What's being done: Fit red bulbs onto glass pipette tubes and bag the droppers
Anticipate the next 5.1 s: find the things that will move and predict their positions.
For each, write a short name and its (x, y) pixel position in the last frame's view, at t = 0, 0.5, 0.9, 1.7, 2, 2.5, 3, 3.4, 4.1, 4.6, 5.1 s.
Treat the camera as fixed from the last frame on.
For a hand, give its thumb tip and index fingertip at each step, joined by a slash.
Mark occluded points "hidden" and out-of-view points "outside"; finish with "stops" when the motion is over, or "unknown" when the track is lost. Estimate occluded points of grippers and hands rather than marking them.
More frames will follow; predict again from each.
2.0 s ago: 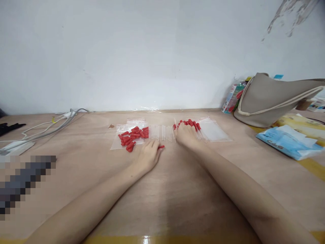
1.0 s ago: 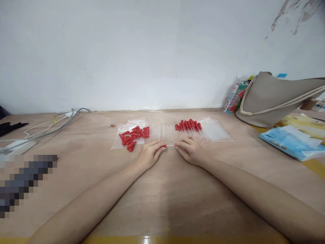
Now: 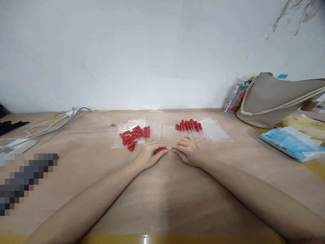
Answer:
red rubber bulb: (161, 149) (162, 153) (162, 152) (179, 125) (177, 129) hidden hidden hidden hidden hidden hidden
red rubber bulb: hidden hidden hidden hidden hidden hidden hidden (158, 139) (162, 148) (165, 153) (162, 148)
glass pipette tube: hidden hidden hidden hidden hidden hidden (177, 142) (173, 147) (171, 147) (172, 151) (171, 147)
left hand: (167, 151)/(168, 149) (168, 156)/(171, 153) (168, 154)/(170, 152) (166, 152)/(167, 151) (165, 152)/(166, 151) (150, 140)/(152, 138) (144, 135)/(146, 137) (156, 141)/(157, 140) (165, 149)/(164, 151) (166, 153)/(168, 154) (167, 151)/(166, 149)
right hand: (175, 150)/(172, 150) (173, 153)/(172, 155) (172, 153)/(172, 155) (178, 126)/(181, 132) (177, 131)/(178, 133) (178, 133)/(179, 136) (182, 145)/(184, 149) (176, 151)/(180, 148) (174, 148)/(176, 149) (175, 151)/(174, 153) (174, 148)/(174, 150)

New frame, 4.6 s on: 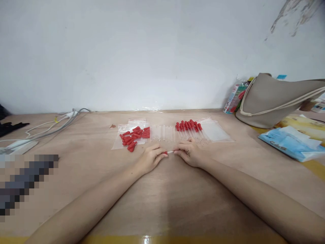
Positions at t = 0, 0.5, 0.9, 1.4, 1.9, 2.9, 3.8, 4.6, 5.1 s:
red rubber bulb: (165, 153) (162, 149) (162, 152) (162, 153) (162, 154) (179, 124) hidden hidden hidden
red rubber bulb: hidden hidden hidden hidden hidden hidden hidden (146, 115) (159, 151)
left hand: (166, 154)/(168, 154) (167, 151)/(166, 150) (168, 154)/(168, 153) (168, 155)/(168, 155) (168, 156)/(169, 155) (167, 154)/(167, 151) (145, 131)/(147, 131) (145, 121)/(145, 121) (162, 152)/(164, 151)
right hand: (175, 151)/(174, 153) (174, 149)/(174, 150) (175, 151)/(173, 153) (172, 152)/(172, 155) (171, 153)/(172, 157) (178, 129)/(181, 130) (179, 136)/(181, 137) (183, 147)/(179, 145) (178, 149)/(176, 150)

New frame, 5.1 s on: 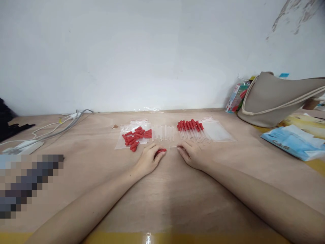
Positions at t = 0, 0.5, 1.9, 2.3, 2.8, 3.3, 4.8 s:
red rubber bulb: (161, 150) (163, 152) (166, 147) (187, 122) hidden hidden hidden
left hand: (164, 152)/(166, 150) (165, 154)/(167, 152) (165, 155)/(166, 145) (164, 155)/(165, 153) (165, 155)/(165, 154) (151, 142)/(152, 141) (167, 152)/(168, 150)
right hand: (180, 149)/(178, 149) (177, 152)/(174, 153) (175, 148)/(178, 151) (187, 125)/(188, 130) (182, 127)/(184, 130) (174, 132)/(176, 135) (182, 153)/(180, 153)

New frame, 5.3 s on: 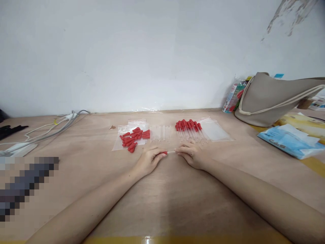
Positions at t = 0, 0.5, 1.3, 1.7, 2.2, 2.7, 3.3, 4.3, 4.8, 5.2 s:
red rubber bulb: (164, 153) (163, 155) (163, 156) (172, 135) (174, 126) stops
glass pipette tube: (173, 152) (172, 153) (171, 155) (179, 139) hidden hidden hidden (179, 136) stops
glass pipette tube: hidden hidden hidden hidden hidden hidden hidden (181, 143) (174, 148) (172, 152)
left hand: (165, 153)/(168, 153) (167, 156)/(167, 157) (167, 157)/(168, 158) (161, 152)/(162, 140) (162, 153)/(163, 152) (162, 152)/(163, 152) (134, 146)/(133, 143) (144, 143)/(146, 144) (164, 151)/(166, 149) (164, 152)/(166, 153)
right hand: (180, 153)/(176, 154) (179, 153)/(175, 154) (173, 154)/(175, 158) (180, 141)/(183, 146) (174, 129)/(177, 134) (171, 131)/(173, 133) (169, 128)/(171, 131) (185, 146)/(185, 149) (179, 150)/(175, 149) (177, 154)/(173, 153)

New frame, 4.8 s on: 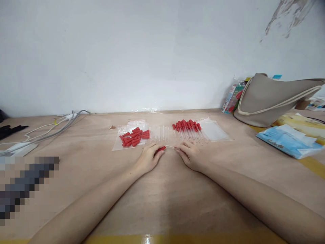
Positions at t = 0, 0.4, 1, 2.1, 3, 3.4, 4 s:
red rubber bulb: (161, 148) (162, 150) (162, 157) (183, 127) hidden hidden hidden
glass pipette tube: (174, 148) (171, 152) (171, 156) hidden hidden hidden hidden
left hand: (163, 150)/(165, 149) (164, 152)/(166, 152) (167, 159)/(168, 158) (164, 155)/(164, 155) (164, 156)/(164, 157) (150, 144)/(148, 144) (137, 140)/(137, 141)
right hand: (179, 150)/(175, 149) (177, 154)/(173, 153) (176, 155)/(175, 158) (181, 134)/(185, 141) (169, 132)/(171, 133) (169, 132)/(171, 134) (185, 144)/(186, 145)

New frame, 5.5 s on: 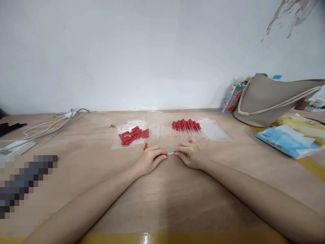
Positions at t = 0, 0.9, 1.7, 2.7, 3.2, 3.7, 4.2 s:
red rubber bulb: (165, 155) (162, 156) (168, 125) stops
glass pipette tube: (172, 153) (170, 155) hidden (168, 135) stops
red rubber bulb: (146, 146) (146, 146) (146, 146) (148, 144) (159, 147) (160, 148) (161, 155)
glass pipette tube: hidden hidden hidden hidden (173, 149) (170, 151) (170, 156)
left hand: (166, 156)/(168, 157) (166, 157)/(167, 158) (165, 156)/(165, 156) (149, 146)/(149, 143) (159, 149)/(162, 147) (162, 151)/(164, 149) (164, 157)/(166, 157)
right hand: (177, 153)/(174, 154) (171, 154)/(174, 159) (169, 127)/(171, 131) (172, 129)/(173, 130) (180, 152)/(174, 151) (174, 154)/(171, 153) (175, 156)/(172, 157)

